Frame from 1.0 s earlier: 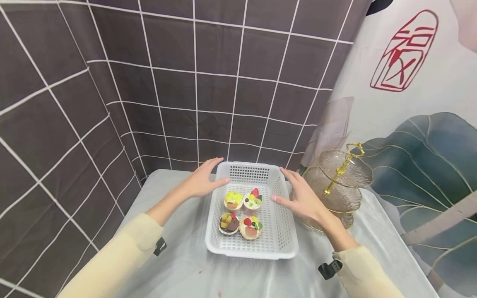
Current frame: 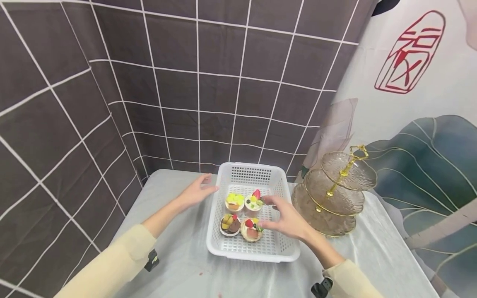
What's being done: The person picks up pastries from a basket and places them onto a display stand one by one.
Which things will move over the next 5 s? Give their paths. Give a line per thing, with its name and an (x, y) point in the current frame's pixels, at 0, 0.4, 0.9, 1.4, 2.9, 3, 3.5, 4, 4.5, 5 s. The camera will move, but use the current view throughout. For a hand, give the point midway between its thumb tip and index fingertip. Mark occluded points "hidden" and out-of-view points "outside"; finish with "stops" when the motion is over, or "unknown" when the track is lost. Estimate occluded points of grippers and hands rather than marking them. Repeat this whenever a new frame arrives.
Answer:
cream cake with strawberry and mixed fruit: (251, 229) (251, 229) (251, 229) (251, 229) (251, 228) (251, 228) (251, 227) (251, 228) (260, 222) (279, 216)
left hand: (217, 181) (217, 193) (220, 198) stops
right hand: (263, 212) (259, 221) (256, 223) (253, 230) (252, 232) (252, 232) (252, 231) (252, 231) (261, 226) (280, 220)

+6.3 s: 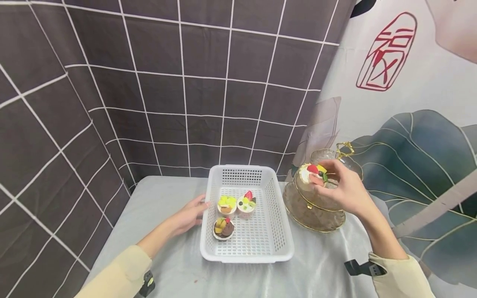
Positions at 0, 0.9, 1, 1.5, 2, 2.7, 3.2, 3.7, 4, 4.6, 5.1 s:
cream cake with strawberry and mixed fruit: (312, 175) (331, 162) (330, 162) (329, 163) (328, 163) (332, 166) stops
right hand: (320, 176) (339, 162) (338, 162) (336, 164) (339, 165) (331, 165) (267, 191) (234, 219) (229, 227) (225, 232) (225, 234)

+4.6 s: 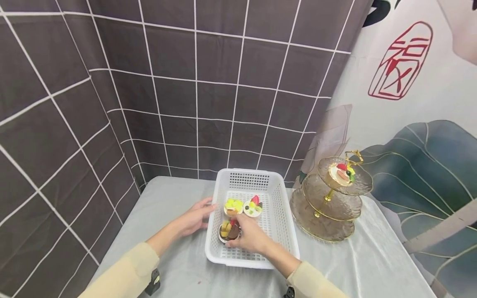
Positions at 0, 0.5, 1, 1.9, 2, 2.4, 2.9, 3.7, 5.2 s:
chocolate cake with yellow fruit: (230, 231) (229, 234) (230, 233) (297, 198) (311, 189) (367, 170) (375, 171) (368, 174) (362, 171)
right hand: (230, 235) (230, 236) (232, 238) (303, 200) (317, 194) (375, 173) (385, 173) (376, 176) (374, 174)

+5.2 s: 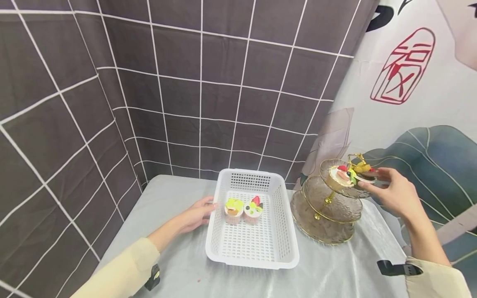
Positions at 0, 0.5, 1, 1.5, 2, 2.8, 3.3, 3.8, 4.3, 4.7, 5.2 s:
dessert cup with strawberry and blueberry: (253, 209) (253, 209) (253, 209) (253, 209) (254, 209) (271, 202) (302, 201) (319, 197) (320, 195) stops
right hand: (375, 177) (366, 167) (293, 189) (264, 199) (255, 211) (274, 201) (308, 199) (325, 195) stops

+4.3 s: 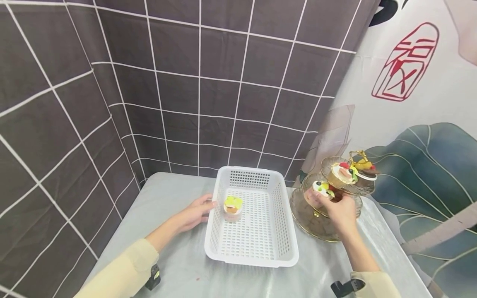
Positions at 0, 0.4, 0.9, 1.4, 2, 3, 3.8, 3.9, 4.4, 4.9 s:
right hand: (327, 191) (327, 192) (326, 193) (328, 197) (334, 204) (256, 205) (237, 205) stops

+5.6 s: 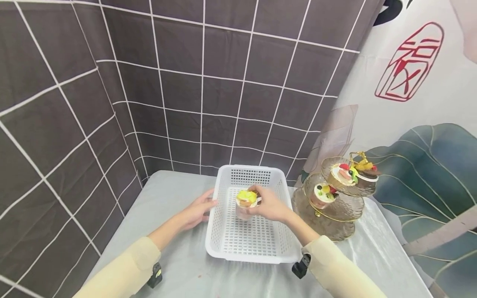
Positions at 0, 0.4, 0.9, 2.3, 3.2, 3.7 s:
dessert cup with yellow fruit: (246, 201) (269, 196) (309, 203) (352, 205) stops
right hand: (249, 202) (272, 196) (313, 203) (360, 204) (356, 201) (357, 218)

